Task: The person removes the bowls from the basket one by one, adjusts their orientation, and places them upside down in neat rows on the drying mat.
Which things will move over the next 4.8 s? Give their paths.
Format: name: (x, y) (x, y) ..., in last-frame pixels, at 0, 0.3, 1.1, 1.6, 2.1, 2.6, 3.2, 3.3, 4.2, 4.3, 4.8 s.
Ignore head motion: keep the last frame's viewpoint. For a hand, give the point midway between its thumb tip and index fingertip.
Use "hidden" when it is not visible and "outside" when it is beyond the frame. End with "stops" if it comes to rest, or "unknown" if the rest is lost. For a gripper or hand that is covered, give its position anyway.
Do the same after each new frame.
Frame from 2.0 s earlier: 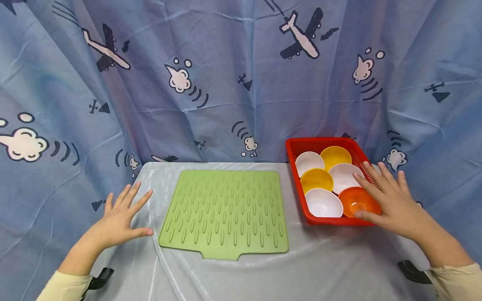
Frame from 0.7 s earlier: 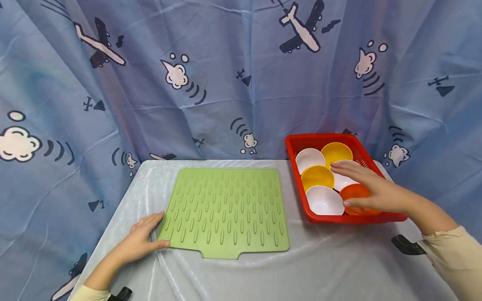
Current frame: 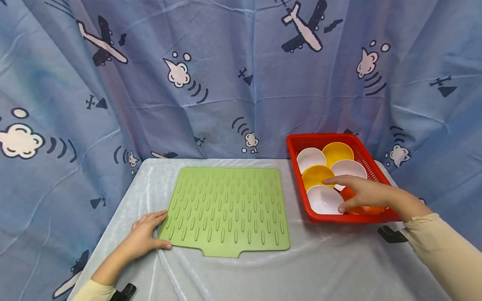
white bowl: (325, 201) (325, 201) (325, 201) (325, 199) (331, 193) (335, 181) (320, 185) (312, 187) (275, 214) (273, 216) (263, 221)
left hand: (179, 228) (179, 230) (181, 227) (181, 228) (181, 226) (180, 226) (181, 228) (181, 228) (238, 209) (245, 211) (257, 222)
right hand: (338, 196) (335, 197) (332, 199) (331, 199) (334, 192) (339, 180) (324, 185) (317, 187) (280, 214) (278, 215) (269, 222)

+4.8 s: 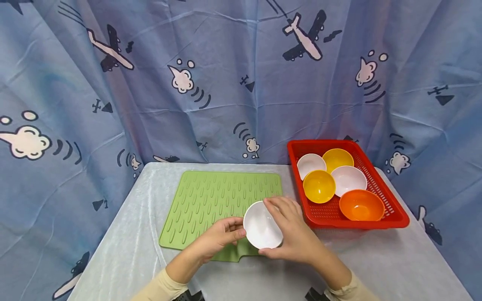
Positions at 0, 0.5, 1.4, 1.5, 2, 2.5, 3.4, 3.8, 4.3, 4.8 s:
white bowl: (263, 225) (258, 224) (253, 221) (253, 221) (247, 219) (223, 208) (198, 184) (195, 181) stops
left hand: (257, 226) (253, 222) (253, 227) (253, 228) (245, 218) (221, 207) (198, 185) (196, 182) (196, 182) (196, 175)
right hand: (269, 225) (269, 221) (272, 218) (271, 219) (265, 219) (240, 208) (214, 185) (211, 182) stops

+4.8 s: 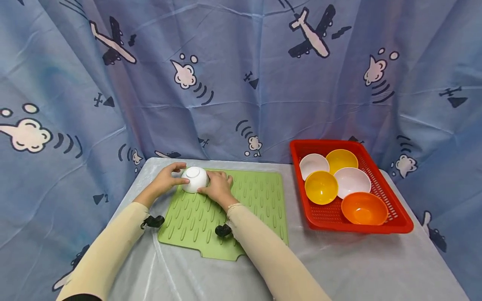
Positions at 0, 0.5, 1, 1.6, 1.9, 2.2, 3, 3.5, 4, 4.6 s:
yellow bowl: (321, 187) (321, 187) (321, 187) (321, 187) (321, 187) (321, 187) (321, 187) (320, 189) (319, 189) (324, 169)
right hand: (209, 180) (209, 182) (215, 181) (271, 167) (307, 165) (325, 168) (329, 180) (328, 189) (329, 189) (334, 171)

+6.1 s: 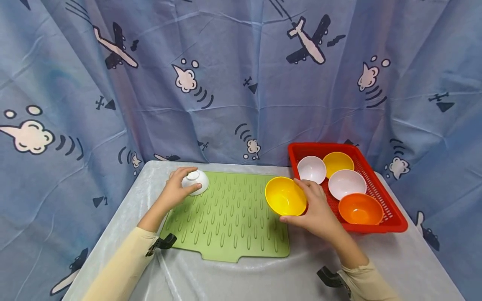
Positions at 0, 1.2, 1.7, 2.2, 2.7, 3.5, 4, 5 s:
yellow bowl: (286, 196) (265, 214) (261, 218) (259, 216) (252, 213) (252, 217) (251, 217) (209, 212)
left hand: (208, 177) (252, 216) (254, 219) (254, 220) (249, 215) (251, 223) (246, 219) (208, 212)
right hand: (294, 198) (275, 216) (271, 219) (269, 219) (273, 211) (269, 215) (269, 216) (226, 211)

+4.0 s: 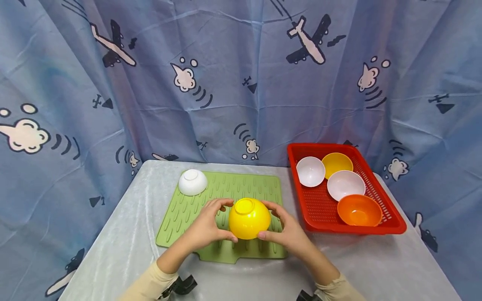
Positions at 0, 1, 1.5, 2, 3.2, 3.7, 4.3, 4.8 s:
yellow bowl: (249, 218) (207, 212) (186, 213) stops
left hand: (245, 220) (207, 213) (186, 213) (183, 214) (193, 206) stops
right hand: (267, 217) (224, 212) (204, 212) (199, 214) (199, 214) (214, 198) (280, 162) (314, 158)

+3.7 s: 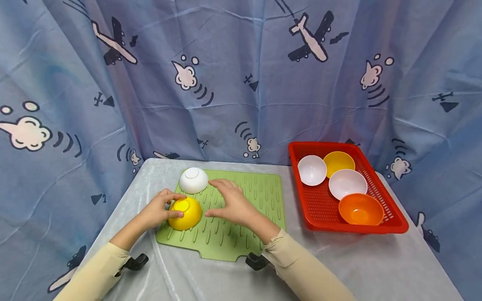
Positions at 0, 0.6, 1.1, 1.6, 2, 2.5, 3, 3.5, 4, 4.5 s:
white bowl: (313, 170) (313, 170) (313, 170) (313, 170) (314, 168) (314, 164) (324, 152) (313, 173) (274, 207) (257, 219)
left hand: (193, 205) (193, 205) (194, 205) (194, 206) (194, 207) (194, 207) (194, 207) (194, 207) (198, 201) (242, 213)
right hand: (215, 196) (281, 161) (316, 157) (321, 164) (319, 169) (320, 165) (326, 152) (308, 172) (279, 203) (266, 216)

